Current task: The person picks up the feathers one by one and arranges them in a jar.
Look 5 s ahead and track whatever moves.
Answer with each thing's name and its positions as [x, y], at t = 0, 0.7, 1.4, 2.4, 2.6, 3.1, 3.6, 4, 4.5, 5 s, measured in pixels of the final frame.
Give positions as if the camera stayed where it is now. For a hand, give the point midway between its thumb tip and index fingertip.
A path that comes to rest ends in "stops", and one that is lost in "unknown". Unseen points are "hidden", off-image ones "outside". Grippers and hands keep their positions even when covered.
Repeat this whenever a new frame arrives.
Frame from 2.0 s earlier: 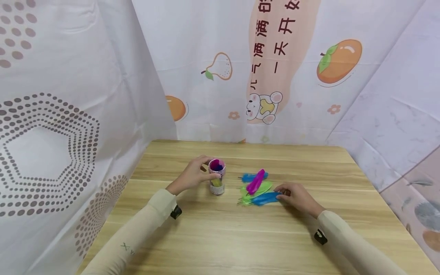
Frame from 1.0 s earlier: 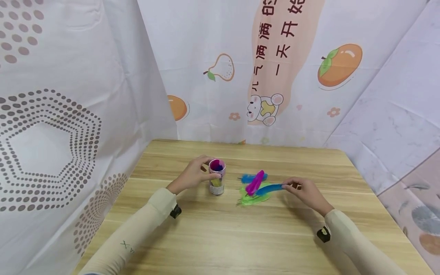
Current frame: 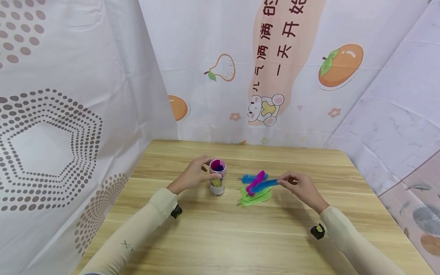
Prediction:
long blue feather: [265, 185] [259, 180] [256, 171] [249, 161] [247, 159] [240, 158] [233, 158] [232, 152] [227, 160] [221, 165]
right hand: [278, 183] [274, 178] [272, 169] [265, 159] [263, 157] [254, 155] [246, 153] [246, 150] [239, 154] [226, 159]

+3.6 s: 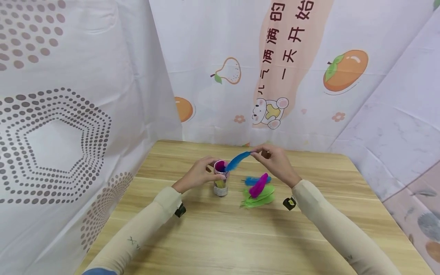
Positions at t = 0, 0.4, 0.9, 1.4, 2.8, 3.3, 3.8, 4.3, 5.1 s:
long blue feather: [237, 160] [236, 154] [231, 161] [225, 166] [222, 182] stops
right hand: [250, 155] [250, 151] [243, 155] [230, 160] [236, 166] [247, 173] [254, 175] [258, 177] [263, 179]

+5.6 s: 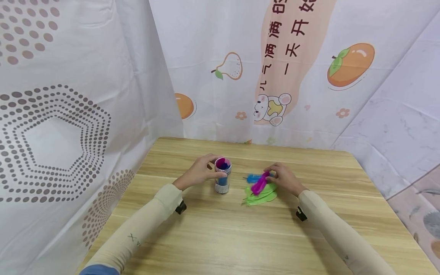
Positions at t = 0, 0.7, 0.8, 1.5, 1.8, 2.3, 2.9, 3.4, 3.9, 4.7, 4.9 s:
magenta feather: [261, 183] [259, 184] [260, 184] [263, 180] [264, 178] [264, 174] [263, 173] [263, 168] [261, 164] [256, 157] [254, 156]
right hand: [265, 177] [267, 178] [268, 179] [274, 177] [275, 176] [276, 175] [276, 172] [276, 168] [275, 164] [270, 157] [269, 156]

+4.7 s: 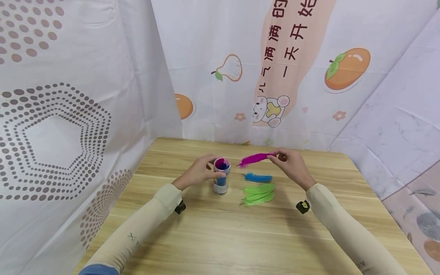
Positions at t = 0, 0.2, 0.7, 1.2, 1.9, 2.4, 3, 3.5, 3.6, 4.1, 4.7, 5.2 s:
magenta feather: [254, 158] [253, 157] [248, 156] [243, 156] [234, 158] [226, 164] [222, 171] [218, 179] stops
right hand: [268, 158] [267, 157] [262, 155] [256, 153] [244, 154] [235, 158] [226, 165] [223, 166] [223, 166] [225, 166] [241, 165] [259, 171]

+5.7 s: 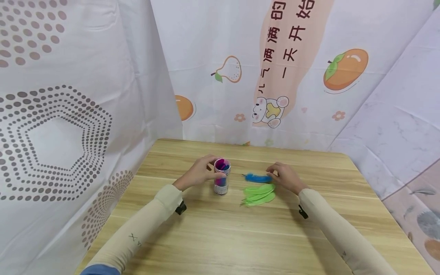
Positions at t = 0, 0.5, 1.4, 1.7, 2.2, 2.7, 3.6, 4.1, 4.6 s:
short blue feather: [258, 179] [257, 179] [260, 179] [260, 177] [261, 176] [262, 173] [264, 168] [259, 166] [256, 163]
right hand: [266, 175] [266, 179] [268, 181] [269, 179] [271, 176] [270, 172] [272, 165] [269, 164] [267, 161]

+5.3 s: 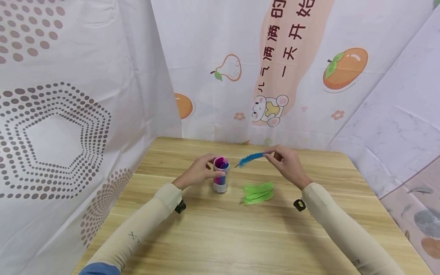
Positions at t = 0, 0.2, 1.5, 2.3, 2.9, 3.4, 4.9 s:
short blue feather: [251, 157] [251, 157] [232, 160] [224, 168] [223, 176] stops
right hand: [264, 156] [264, 154] [243, 157] [226, 164] [223, 165] [232, 164] [268, 181]

